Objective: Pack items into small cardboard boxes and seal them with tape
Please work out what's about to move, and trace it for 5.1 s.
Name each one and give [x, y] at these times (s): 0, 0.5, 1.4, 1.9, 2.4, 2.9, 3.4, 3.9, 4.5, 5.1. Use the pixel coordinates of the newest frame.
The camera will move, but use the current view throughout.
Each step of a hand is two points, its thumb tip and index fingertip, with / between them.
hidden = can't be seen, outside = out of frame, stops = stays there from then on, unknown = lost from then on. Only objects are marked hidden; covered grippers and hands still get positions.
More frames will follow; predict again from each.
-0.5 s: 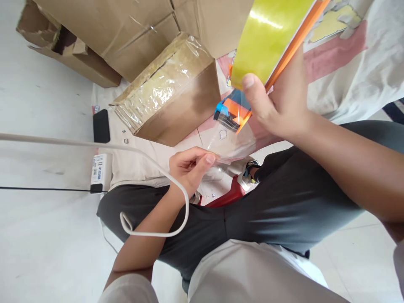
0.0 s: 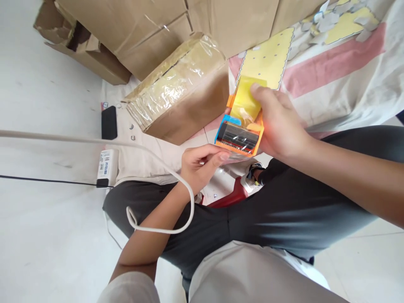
orange and blue tape dispenser with yellow roll: [256, 100] [243, 125] [345, 35] outside [334, 45] [334, 38] stops
strip of clear tape: [234, 157] [239, 156] [235, 161] [218, 161] [198, 150] [146, 149] [147, 165] [136, 163] [136, 177] [138, 174]
left hand: [232, 155]/[229, 158] [232, 154]/[234, 158] [229, 167]/[230, 180] [210, 157]/[214, 165] [187, 150]/[195, 152] [124, 150]/[150, 152] [156, 172]/[171, 173] [154, 173]/[165, 180] [147, 177]/[163, 179] [150, 172]/[164, 170]

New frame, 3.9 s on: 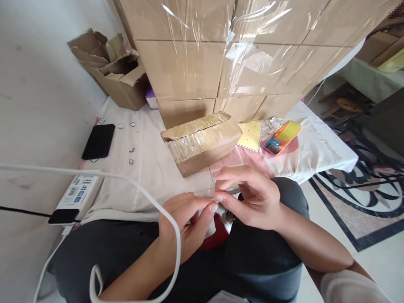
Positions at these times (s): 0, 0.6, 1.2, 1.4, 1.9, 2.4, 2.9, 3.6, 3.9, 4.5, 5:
strip of clear tape: [213, 195] [215, 206] [209, 203] [197, 196] [184, 162] [176, 155] [160, 144] [169, 136] [169, 136] [167, 143] [167, 143]
left hand: [214, 204]/[218, 210] [211, 207]/[214, 210] [207, 203]/[209, 202] [193, 196]/[195, 189] [166, 153]/[170, 159] [170, 149]/[172, 154] [171, 153]/[171, 160] [173, 152]/[165, 139] [171, 154]/[174, 143] [176, 155]/[165, 138] [170, 158]/[180, 155]
right hand: [217, 197]/[213, 180] [220, 209]/[212, 215] [219, 211]/[204, 225] [208, 209]/[195, 226] [206, 149]/[201, 135] [160, 154]/[166, 130] [142, 141]/[138, 110] [165, 136]/[158, 104] [164, 136]/[155, 102] [167, 145]/[149, 122] [169, 146]/[148, 118]

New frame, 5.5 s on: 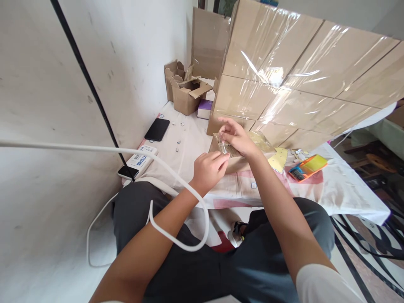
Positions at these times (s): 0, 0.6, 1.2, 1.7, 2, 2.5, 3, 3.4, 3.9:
small taped cardboard box: [239, 155] [239, 155] [239, 155] [239, 155] [239, 155] [239, 155] [235, 154] [227, 153] [221, 154]
strip of clear tape: [223, 146] [221, 145] [219, 145] [219, 144] [220, 144] [227, 150] [230, 151] [224, 149] [223, 148]
small white sticker label: [253, 184] [253, 184] [253, 184] [253, 184] [253, 184] [253, 184] [253, 184] [255, 185] [268, 168]
left hand: [224, 158]/[229, 160] [223, 157]/[226, 161] [222, 158]/[224, 158] [213, 155]/[218, 153] [222, 151]/[221, 140] [223, 161]/[220, 143] [232, 170]/[229, 145] [225, 167]/[224, 147] [222, 166]/[226, 148]
right hand: [220, 137]/[217, 120] [219, 138]/[213, 119] [220, 139]/[212, 123] [220, 139]/[212, 125] [221, 138]/[212, 124] [234, 154]/[225, 148] [286, 162]/[285, 162] [256, 185]/[254, 186] [268, 171]/[267, 172]

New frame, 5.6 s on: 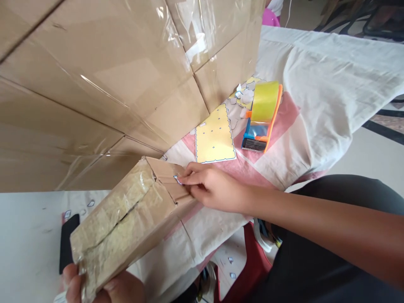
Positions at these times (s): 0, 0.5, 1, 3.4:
small taped cardboard box: [131, 223] [134, 222] hidden [299, 7]
right hand: [190, 185]/[176, 190] [201, 189]/[175, 181] [197, 186]/[177, 170] unknown

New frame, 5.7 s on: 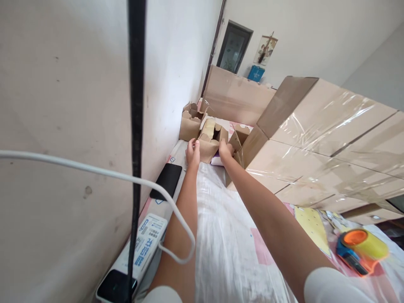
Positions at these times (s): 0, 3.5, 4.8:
open cardboard box with torn flaps: [211, 141] hidden [277, 241]
purple tissue pack: [217, 159] outside [276, 225]
right hand: [222, 139]/[223, 145] outside [296, 245]/[288, 220]

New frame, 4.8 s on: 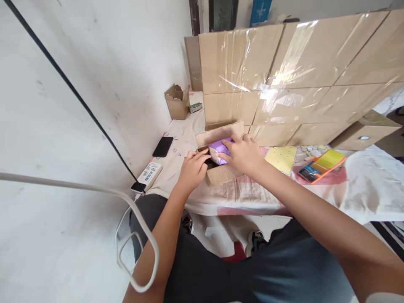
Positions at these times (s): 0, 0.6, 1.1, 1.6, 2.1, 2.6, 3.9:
open cardboard box with torn flaps: [221, 160] [231, 169] [235, 166] [239, 169] [240, 169] [237, 170] [233, 174]
purple tissue pack: [220, 151] [218, 162] [224, 155] [232, 157] [237, 157] [234, 157] [228, 170]
left hand: [203, 162]/[212, 157] [204, 162]/[212, 160] [204, 161]/[210, 151] [211, 165]/[216, 153] [213, 168]/[215, 152] [207, 169]/[209, 149] [214, 167]/[221, 166]
right hand: [218, 154]/[224, 145] [217, 169]/[222, 158] [227, 156]/[220, 150] [237, 162]/[234, 149] [246, 166]/[240, 149] [243, 168]/[234, 152] [241, 173]/[237, 175]

